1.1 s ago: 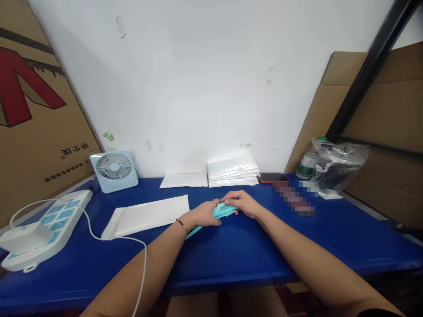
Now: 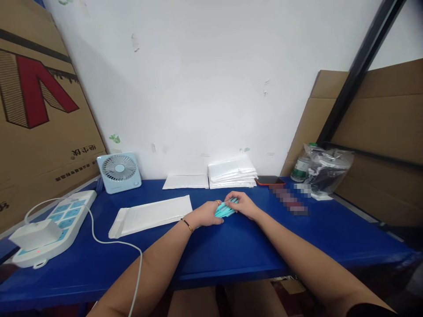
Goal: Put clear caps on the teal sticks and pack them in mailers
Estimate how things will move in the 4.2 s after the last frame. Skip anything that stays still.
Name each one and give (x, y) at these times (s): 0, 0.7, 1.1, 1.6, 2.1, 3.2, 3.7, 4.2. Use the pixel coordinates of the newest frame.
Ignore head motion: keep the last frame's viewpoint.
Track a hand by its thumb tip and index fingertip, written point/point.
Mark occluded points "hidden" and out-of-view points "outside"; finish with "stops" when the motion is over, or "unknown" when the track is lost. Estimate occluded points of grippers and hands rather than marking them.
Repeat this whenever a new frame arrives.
bundle of teal sticks: (221, 210) (202, 197) (195, 194) (213, 194) (218, 198) (231, 208) (261, 205) (269, 215)
white bubble mailer: (153, 215) (153, 215) (153, 215) (153, 215) (153, 215) (153, 215) (201, 216) (227, 238)
left hand: (224, 222)/(223, 213) (214, 185)/(210, 184) (196, 174)/(192, 178) (221, 186)/(218, 185) (225, 196)/(224, 194) (216, 211)/(216, 197) (190, 240)/(200, 244) (234, 268)/(230, 217)
right hand: (226, 202)/(227, 201) (210, 216)/(212, 215) (212, 223)/(213, 225) (214, 200)/(215, 195) (207, 186)/(209, 189) (240, 212)/(237, 208) (264, 210)/(264, 207) (279, 220)/(273, 215)

